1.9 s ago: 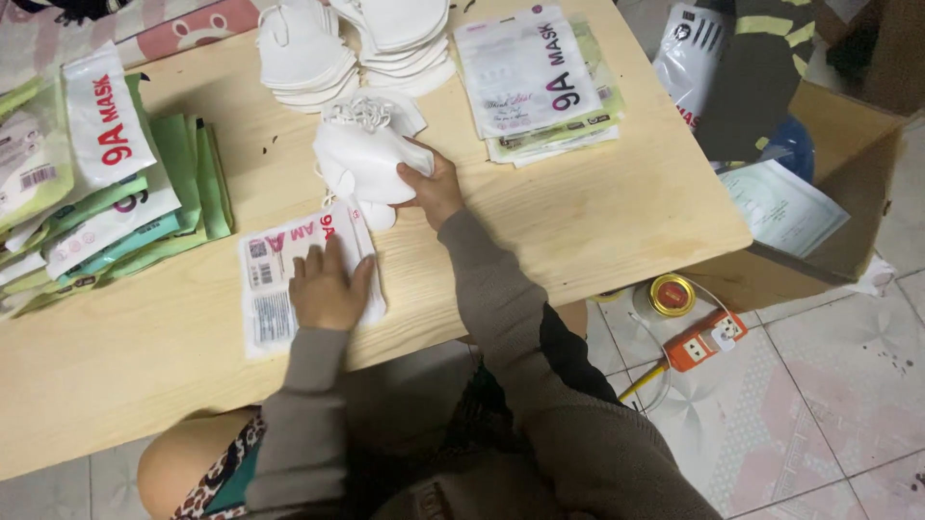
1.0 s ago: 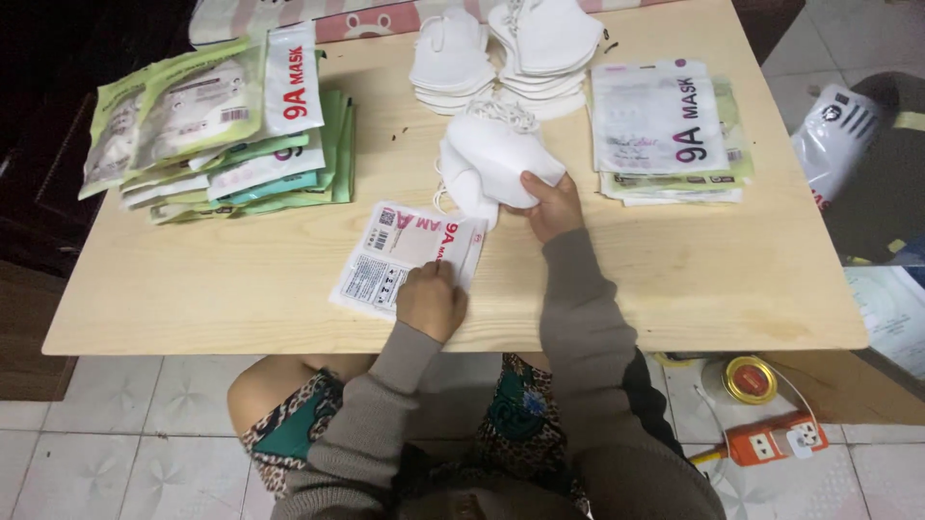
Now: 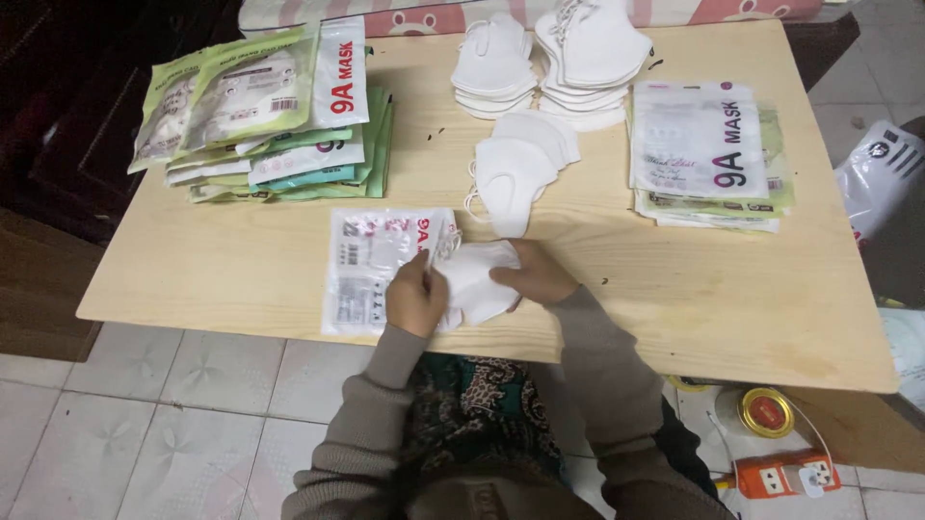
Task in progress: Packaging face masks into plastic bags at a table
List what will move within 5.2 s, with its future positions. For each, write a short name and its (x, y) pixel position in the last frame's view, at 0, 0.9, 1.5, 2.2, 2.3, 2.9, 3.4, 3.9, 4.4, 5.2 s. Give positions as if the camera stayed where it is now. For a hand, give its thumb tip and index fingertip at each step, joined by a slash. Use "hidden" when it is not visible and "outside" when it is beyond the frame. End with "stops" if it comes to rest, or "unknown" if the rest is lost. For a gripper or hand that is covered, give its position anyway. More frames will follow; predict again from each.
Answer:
white plastic bag with red 9A MASK print: (387, 270) (413, 278) (425, 300) (463, 332) (465, 335) (477, 339) (409, 265) (384, 278) (387, 280) (378, 267)
left hand: (435, 273)/(428, 251) (462, 299)/(458, 250) (481, 310)/(485, 259) (419, 279)/(417, 273) (431, 284)/(415, 253) (422, 292)/(404, 257) (387, 286)/(378, 288) (363, 287)/(359, 273) (366, 289)/(360, 274) (362, 291)/(350, 276)
right hand: (489, 274)/(481, 255) (486, 283)/(490, 264) (471, 294)/(464, 288) (477, 315)/(502, 254) (486, 306)/(507, 261) (513, 295)/(529, 263) (619, 361)/(634, 338) (679, 380)/(705, 378) (649, 394)/(658, 378) (674, 394)/(700, 385)

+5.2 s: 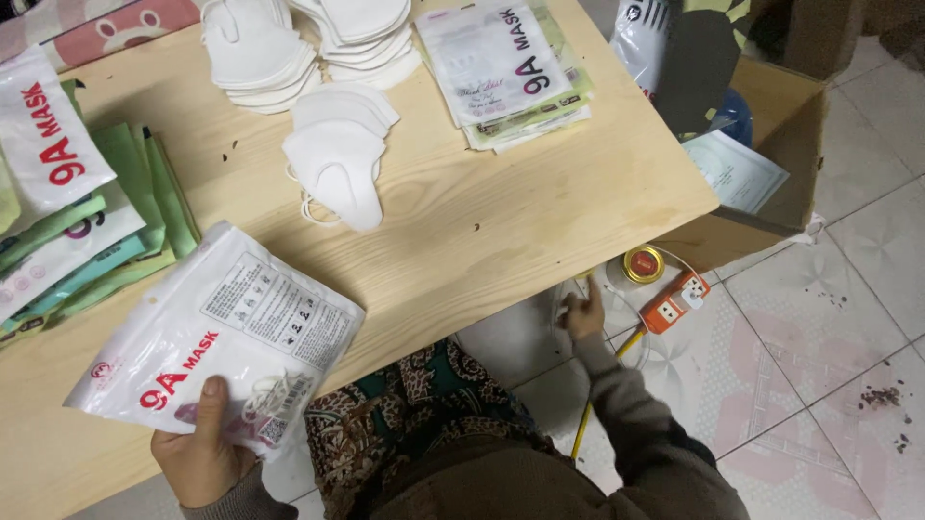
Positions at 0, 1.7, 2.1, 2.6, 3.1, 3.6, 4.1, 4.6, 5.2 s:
white plastic bag with red 9A MASK print: (224, 341) (327, 305) (336, 365) (267, 391) outside outside outside stops
bunch of white face masks: (337, 162) (337, 162) (337, 162) (337, 162) (337, 162) (337, 162) (334, 176) (329, 177) (316, 181)
left hand: (217, 379)/(196, 369) (342, 364)/(296, 328) (289, 357)/(291, 353) (201, 513)/(106, 477) outside/(8, 483) outside (259, 226)/(257, 211) (249, 216)/(250, 204) (244, 218)/(237, 204)
right hand: (570, 293)/(586, 274) (370, 292)/(372, 270) (355, 310)/(357, 312) (273, 320)/(273, 318) (61, 422)/(80, 383) (299, 194)/(292, 182) (338, 171)/(344, 122) (335, 173)/(346, 137) (327, 173)/(324, 140)

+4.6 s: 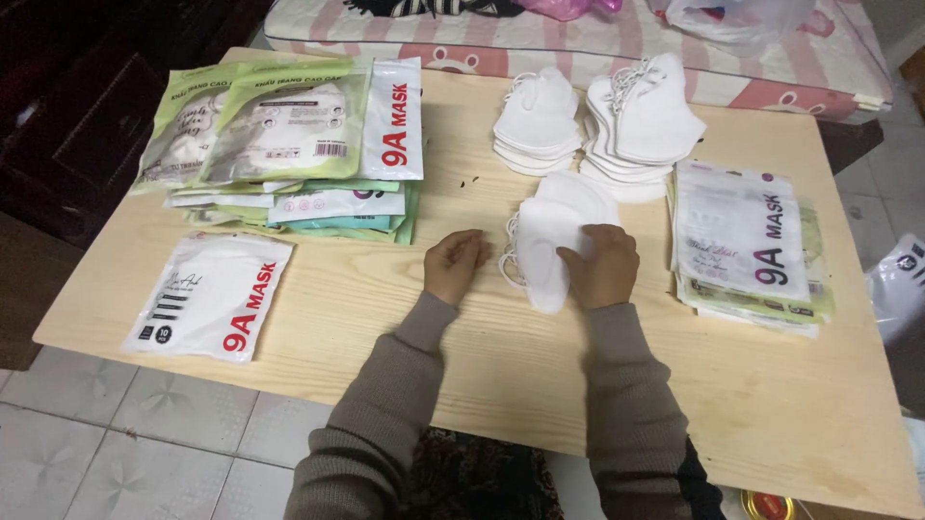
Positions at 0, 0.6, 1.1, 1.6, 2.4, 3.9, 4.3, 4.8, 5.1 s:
bunch of white face masks: (552, 248) (553, 251) (512, 276) (503, 275) (498, 273) (509, 286) (506, 289) (509, 290) (504, 284)
left hand: (475, 242)/(481, 234) (478, 245)/(479, 232) (472, 244)/(481, 237) (463, 239)/(475, 235) (456, 242)/(469, 238) (473, 247)/(487, 246) stops
right hand: (561, 249)/(587, 227) (566, 251)/(582, 226) (570, 245)/(577, 235) (570, 247)/(601, 219) (635, 228)/(639, 222) (546, 253)/(547, 242) (547, 251)/(549, 248) (549, 253)/(549, 248) (572, 238)/(575, 235)

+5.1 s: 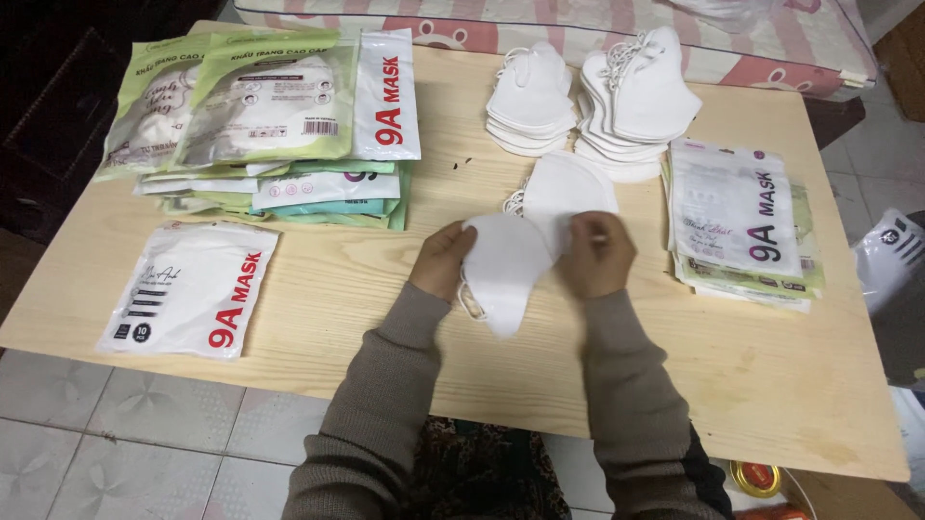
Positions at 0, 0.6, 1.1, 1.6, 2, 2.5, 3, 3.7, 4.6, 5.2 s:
bunch of white face masks: (506, 269) (509, 274) (517, 297) (514, 295) (523, 295) (515, 288) stops
left hand: (472, 232)/(484, 223) (478, 235)/(484, 226) (500, 258)/(504, 247) (490, 246)/(501, 240) (487, 245)/(498, 238) (483, 238)/(497, 236) (486, 242)/(493, 232) (490, 246)/(497, 234) (481, 242)/(491, 228) (489, 241)/(495, 232)
right hand: (576, 220)/(579, 216) (523, 251)/(536, 222) (585, 214)/(597, 204) (621, 199)/(628, 198) (553, 257)/(555, 240) (540, 255)/(544, 251) (575, 229)/(574, 226) (583, 226)/(611, 204) (556, 242)/(563, 219) (530, 257)/(545, 227)

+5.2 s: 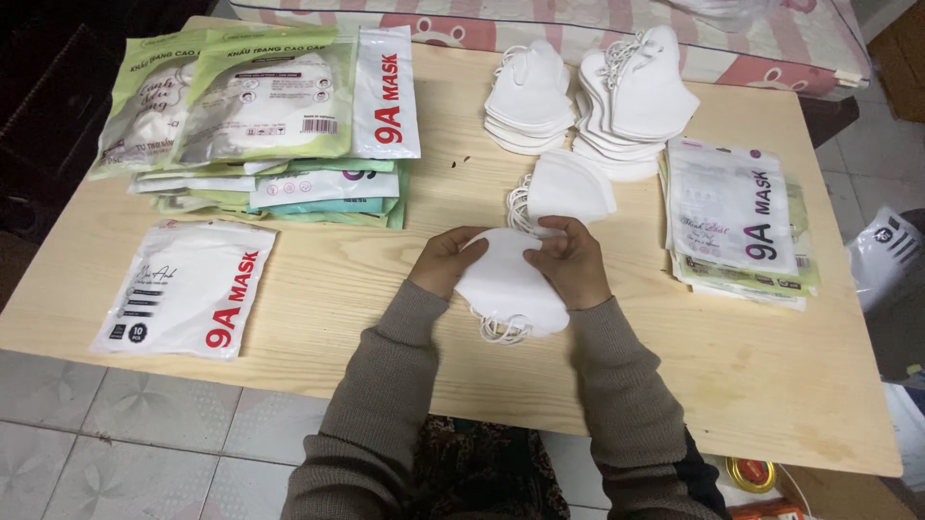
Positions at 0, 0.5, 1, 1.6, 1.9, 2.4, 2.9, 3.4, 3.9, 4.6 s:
right hand: (527, 255)/(542, 225) (579, 222)/(610, 199) (628, 199)/(640, 190) (532, 259)/(546, 210) (525, 260)/(539, 216) (580, 213)/(597, 197) (588, 211)/(612, 186) (576, 224)/(588, 209) (528, 252)/(535, 238) (585, 210)/(597, 202)

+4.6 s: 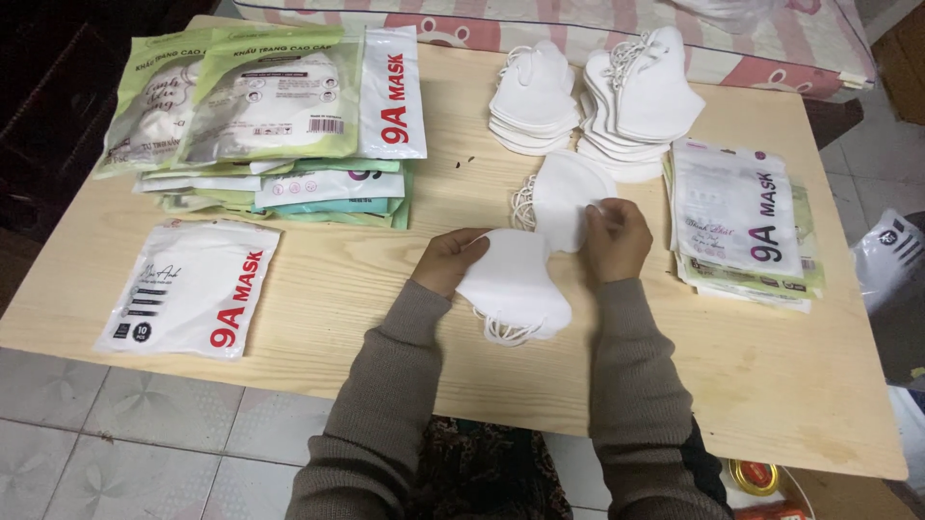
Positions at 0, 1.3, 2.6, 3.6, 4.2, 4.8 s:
right hand: (589, 211)/(601, 203) (537, 253)/(541, 247) (595, 218)/(611, 204) (548, 244)/(552, 236) (542, 244)/(543, 238) (542, 242)/(543, 237)

